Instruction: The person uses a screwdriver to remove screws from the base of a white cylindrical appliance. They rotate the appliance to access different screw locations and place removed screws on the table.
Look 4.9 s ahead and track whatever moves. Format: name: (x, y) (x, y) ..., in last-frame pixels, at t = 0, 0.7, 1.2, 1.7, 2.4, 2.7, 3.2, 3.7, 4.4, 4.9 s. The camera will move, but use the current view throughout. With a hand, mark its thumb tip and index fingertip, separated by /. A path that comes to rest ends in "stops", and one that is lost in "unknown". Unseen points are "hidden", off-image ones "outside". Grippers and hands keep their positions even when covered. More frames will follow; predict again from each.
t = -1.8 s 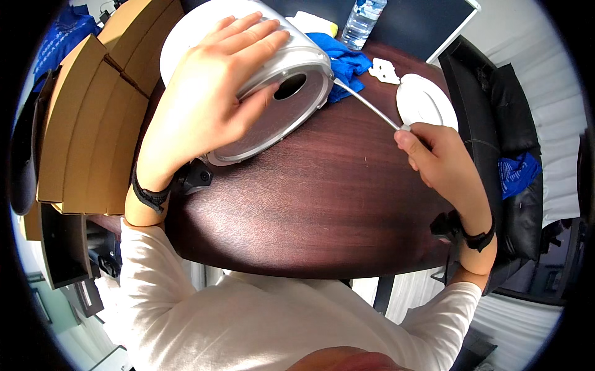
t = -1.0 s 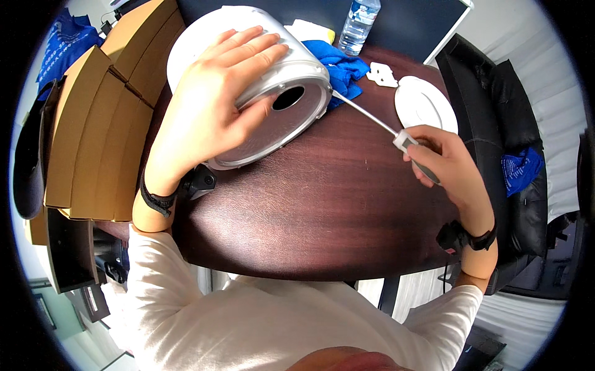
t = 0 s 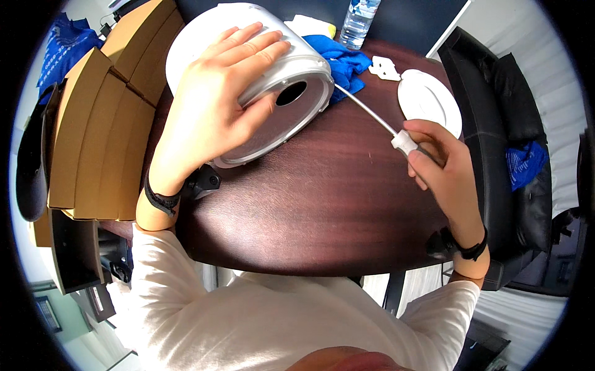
grey-handled screwdriver: (396, 135) (389, 137) (393, 136) (380, 146) (377, 148) (376, 148) (378, 148) (373, 148) (377, 132) (384, 129)
right hand: (413, 155)/(407, 125) (400, 140)/(389, 142) (412, 151)/(398, 132) (397, 165)/(379, 148) (390, 169)/(374, 149) (391, 169)/(373, 152) (392, 169)/(377, 149) (382, 171)/(375, 147) (377, 149)/(382, 124) (408, 137)/(394, 131)

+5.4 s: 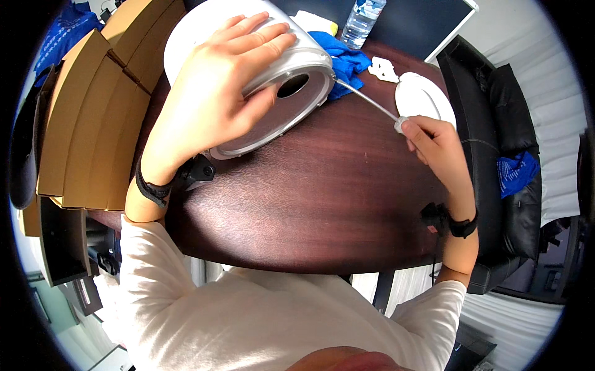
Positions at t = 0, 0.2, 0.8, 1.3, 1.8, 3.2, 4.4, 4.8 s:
white cylindrical appliance: (249, 77) (248, 74) (245, 74) (242, 75) (240, 73) (238, 75) stops
grey-handled screwdriver: (396, 121) (399, 114) (390, 134) (391, 116) (387, 123) (372, 133) (392, 115) (393, 123)
right hand: (403, 124)/(400, 127) (399, 132)/(420, 122) (413, 151)/(396, 134) (406, 146)/(412, 130) (410, 154)/(406, 132) (378, 153)/(373, 142) (407, 149)/(410, 130) (424, 148)/(410, 131)

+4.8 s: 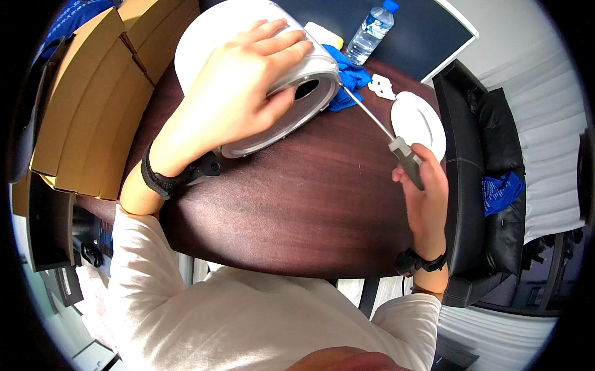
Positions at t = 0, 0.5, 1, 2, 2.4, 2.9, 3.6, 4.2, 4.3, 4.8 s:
grey-handled screwdriver: (391, 138) (381, 138) (384, 139) (387, 135) (387, 133) (392, 131) (392, 134) (395, 139) (393, 141) (398, 159)
small metal screw: hidden hidden hidden hidden hidden hidden (340, 83) (347, 89) (341, 95) (373, 125)
right hand: (418, 163)/(406, 147) (392, 168)/(398, 145) (409, 159)/(397, 143) (422, 152)/(406, 144) (421, 147)/(404, 141) (413, 155)/(415, 140) (406, 159)/(413, 147) (411, 160)/(414, 153) (411, 160)/(413, 153) (412, 171)/(414, 163)

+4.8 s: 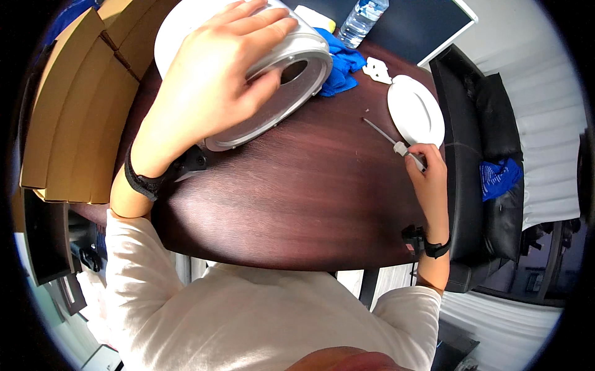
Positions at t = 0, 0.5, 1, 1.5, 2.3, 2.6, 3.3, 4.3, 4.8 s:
white cylindrical appliance: (244, 68) (246, 69) (246, 62) (244, 60) (238, 61) (230, 64) (224, 65) (221, 68) (219, 68)
grey-handled screwdriver: (396, 145) (407, 147) (377, 125) (371, 127) (365, 126) (361, 128) (359, 130) (344, 133) (371, 111)
left hand: (267, 64)/(300, 17) (266, 65)/(299, 19) (258, 67)/(289, 19) (260, 67)/(291, 19) (268, 67)/(294, 18) (269, 65)/(286, 15) (270, 67)/(284, 15) stops
right hand: (411, 157)/(414, 150) (423, 164)/(422, 154) (402, 138)/(389, 128) (395, 156)/(393, 136) (392, 157)/(385, 139) (389, 157)/(382, 139) (388, 155)/(371, 138) (351, 162)/(347, 160) (376, 140)/(388, 114)

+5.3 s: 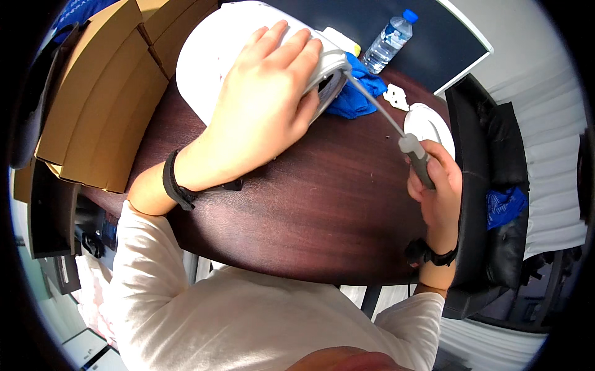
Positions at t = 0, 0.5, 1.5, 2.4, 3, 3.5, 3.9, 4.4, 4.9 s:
grey-handled screwdriver: (402, 134) (380, 147) (380, 147) (388, 144) (389, 142) (392, 138) (381, 134) (401, 115) (420, 138)
right hand: (431, 155)/(413, 143) (411, 165)/(388, 156) (412, 165)/(382, 158) (422, 160)/(396, 157) (416, 167)/(405, 157) (425, 155)/(404, 147) (399, 151)/(383, 148) (408, 137)/(417, 117) (432, 158)/(416, 151)

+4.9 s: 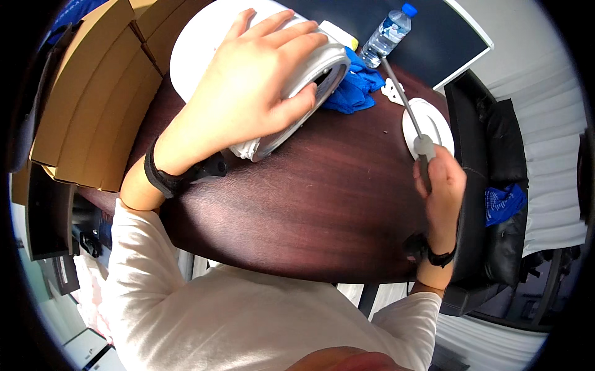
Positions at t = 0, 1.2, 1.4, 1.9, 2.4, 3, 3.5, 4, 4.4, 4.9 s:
grey-handled screwdriver: (418, 134) (372, 151) (371, 151) (371, 154) (371, 154) (373, 150) (388, 135) (403, 122) (412, 135) (376, 143)
right hand: (432, 155)/(414, 148) (395, 165)/(364, 178) (394, 166)/(364, 179) (393, 168)/(364, 184) (393, 167)/(365, 184) (396, 167)/(368, 182) (404, 156)/(395, 153) (414, 153)/(427, 129) (429, 155)/(404, 156) (403, 156)/(370, 173)

